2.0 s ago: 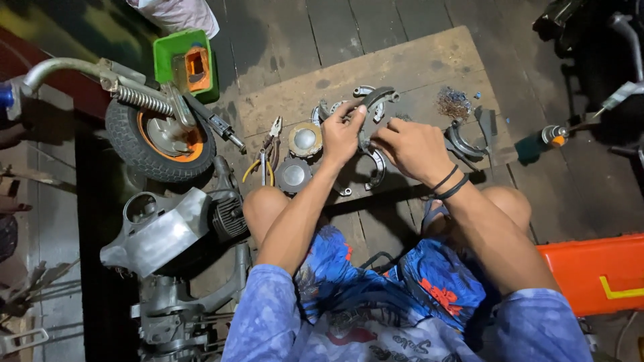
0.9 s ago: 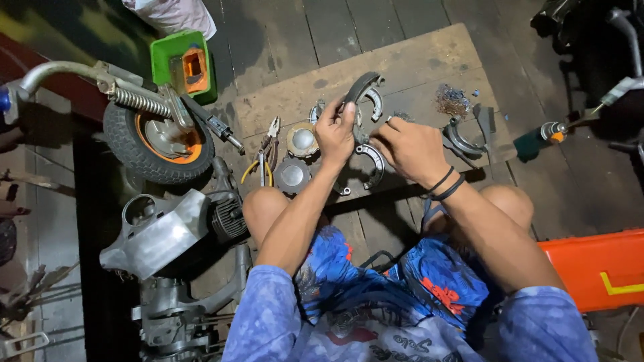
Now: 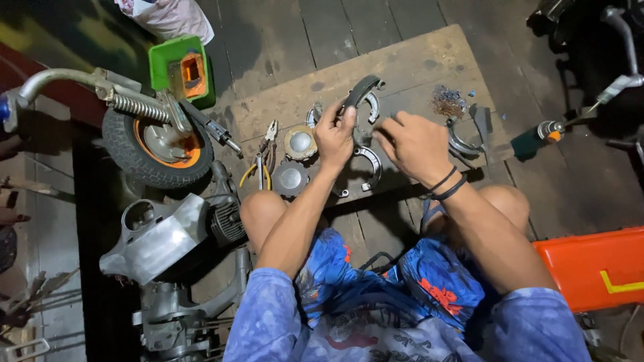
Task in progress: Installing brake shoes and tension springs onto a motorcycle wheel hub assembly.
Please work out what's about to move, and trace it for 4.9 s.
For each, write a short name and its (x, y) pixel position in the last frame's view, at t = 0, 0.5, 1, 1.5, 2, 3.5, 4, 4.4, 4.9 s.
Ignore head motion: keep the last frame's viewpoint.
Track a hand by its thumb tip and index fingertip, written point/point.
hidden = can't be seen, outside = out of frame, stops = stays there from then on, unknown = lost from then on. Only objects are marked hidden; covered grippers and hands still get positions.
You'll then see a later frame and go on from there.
curved gray brake shoe with dark lining: (351, 100) (361, 112) (363, 112) (365, 118) (365, 120) (372, 119) stops
small dark screwdriver-like scraper: hidden (417, 96) (426, 91) (418, 102) (413, 101) (411, 103) (406, 107) (409, 106) (424, 101)
left hand: (354, 108)/(349, 100) (356, 113)/(356, 111) (357, 115)/(356, 112) (361, 120)/(358, 115) (361, 123)/(358, 117) (370, 126)/(367, 124) stops
right hand: (377, 135)/(388, 133) (413, 98)/(416, 96) (424, 93)/(438, 96) (409, 100)/(414, 99) (402, 107)/(408, 103) (396, 105)/(406, 108) (395, 108)/(410, 112) (395, 112)/(408, 111) (413, 103)/(429, 103)

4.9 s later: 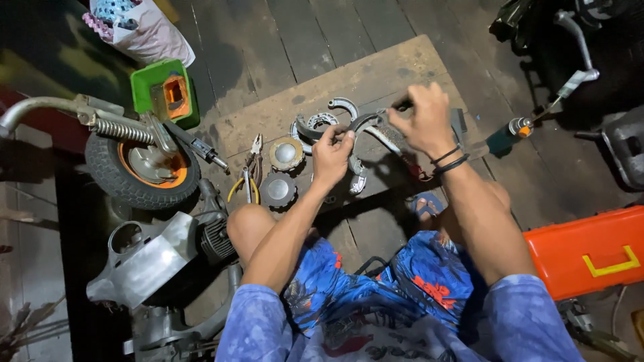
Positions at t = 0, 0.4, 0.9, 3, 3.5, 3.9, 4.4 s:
curved gray brake shoe with dark lining: (353, 128) (351, 128) (355, 128) (362, 128) (388, 116) (399, 92) (405, 64)
right hand: (389, 109)/(404, 108) (392, 109)/(406, 107) (378, 118)/(394, 114) (378, 134)/(385, 122) (404, 124)/(406, 111) (413, 104)/(423, 90) (422, 92)/(438, 81)

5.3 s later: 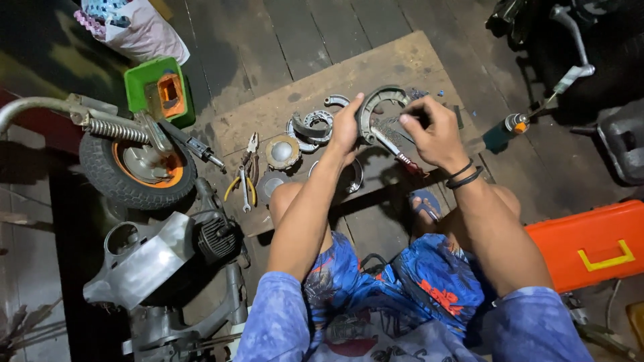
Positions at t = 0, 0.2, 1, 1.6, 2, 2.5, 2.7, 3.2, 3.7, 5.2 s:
curved gray brake shoe with dark lining: (370, 101) (375, 109) (378, 122) (362, 114) (361, 117) (363, 117) (366, 120) (362, 116) (364, 116) (367, 120)
small dark screwdriver-like scraper: (411, 117) (406, 128) (414, 109) (423, 100) (393, 114) (391, 116) (393, 114) (392, 114) hidden hidden
left hand: (360, 94)/(366, 108) (370, 97)/(372, 113) (383, 110)/(385, 125) (353, 103)/(355, 120) (353, 107)/(356, 123) (360, 111)/(367, 129) (363, 115)/(368, 132) (357, 111)/(363, 127) (356, 113)/(362, 130) (358, 119)/(364, 134)
right hand: (403, 117)/(405, 113) (388, 131)/(397, 124) (401, 106)/(418, 111) (408, 100)/(420, 101) (384, 110)/(389, 107) (385, 109)/(391, 108) (387, 108)/(392, 107) (386, 112)/(392, 110) (379, 116)/(383, 113) (387, 119)/(392, 116)

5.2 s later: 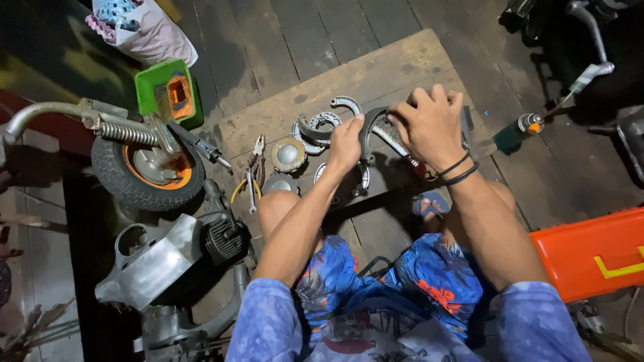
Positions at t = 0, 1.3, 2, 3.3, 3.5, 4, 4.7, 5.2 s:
curved gray brake shoe with dark lining: (369, 120) (368, 121) (368, 124) (365, 115) (362, 115) (360, 108) (354, 100) (355, 102)
left hand: (360, 119)/(367, 134) (362, 120)/(368, 134) (364, 122)/(369, 136) (357, 113)/(366, 124) (355, 113)/(364, 125) (350, 110)/(360, 122) (343, 105)/(356, 117) (344, 104)/(355, 119)
right hand: (389, 119)/(394, 116) (380, 129)/(387, 128) (376, 124)/(386, 126) (374, 125)/(384, 129) (371, 129)/(381, 131) (368, 135)/(373, 136) stops

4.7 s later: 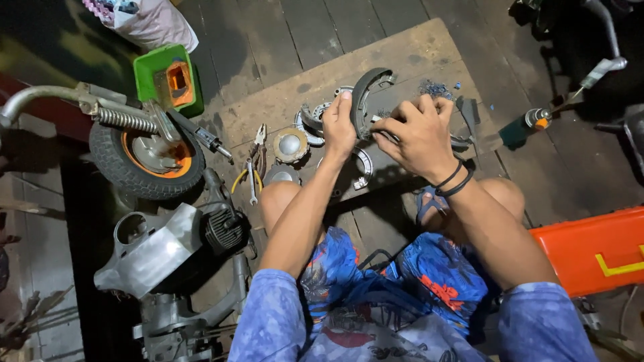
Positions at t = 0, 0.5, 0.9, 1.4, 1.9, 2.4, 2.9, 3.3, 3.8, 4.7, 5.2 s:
curved gray brake shoe with dark lining: (359, 90) (360, 93) (362, 93) (365, 97) (355, 96) (368, 103) (364, 101) (368, 109) (362, 105) (369, 102) (367, 99)
small dark screwdriver-like scraper: hidden hidden hidden hidden hidden (417, 91) (409, 96) (412, 94) (427, 88) (443, 85) (441, 86)
left hand: (348, 95)/(360, 108) (349, 95)/(360, 110) (351, 95)/(361, 109) (354, 95)/(363, 111) (358, 99)/(356, 103) (364, 106)/(365, 107) (372, 111)/(367, 108) (379, 115)/(367, 108) (367, 111)/(362, 113) (357, 106)/(362, 115) (358, 102)/(370, 112)
right hand: (374, 128)/(379, 127) (373, 127)/(380, 126) (373, 130)/(377, 128) (376, 130)/(384, 129) (394, 113)/(400, 110) (414, 91)/(420, 89) (409, 97)/(418, 94) (410, 94)/(420, 96) (424, 91)/(430, 86) (431, 84)/(434, 81) (432, 88)/(435, 85)

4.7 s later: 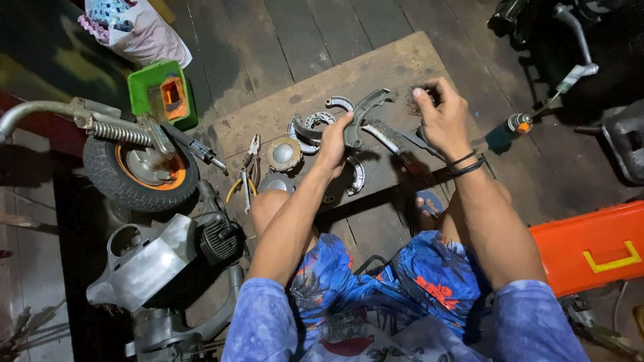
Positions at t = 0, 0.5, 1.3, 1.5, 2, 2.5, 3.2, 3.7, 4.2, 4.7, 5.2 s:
curved gray brake shoe with dark lining: (359, 111) (357, 107) (364, 114) (369, 117) (369, 116) (370, 123) (385, 120) (363, 137) (343, 137) (350, 139) (354, 142)
small dark screwdriver-like scraper: (428, 93) (426, 94) (394, 111) (395, 110) (382, 129) (414, 95) hidden hidden (376, 123) (372, 129) (372, 134)
left hand: (348, 114)/(353, 123) (348, 110)/(360, 120) (366, 127)/(370, 123) (364, 128)/(371, 126) (362, 124)/(366, 121) (361, 129)/(364, 130) (374, 130)/(363, 115) (337, 111)/(351, 117) (322, 112)/(336, 129) (335, 118)/(343, 141) (342, 120)/(346, 142)
right hand: (417, 91)/(419, 89) (418, 95)/(421, 93) (388, 114)/(390, 111) (388, 114)/(395, 114) (382, 132)/(389, 129) (395, 101)/(404, 92) (409, 97)/(409, 114) (384, 112)/(387, 123) (375, 128)/(385, 127) (373, 131)/(383, 131) (372, 134)/(381, 134)

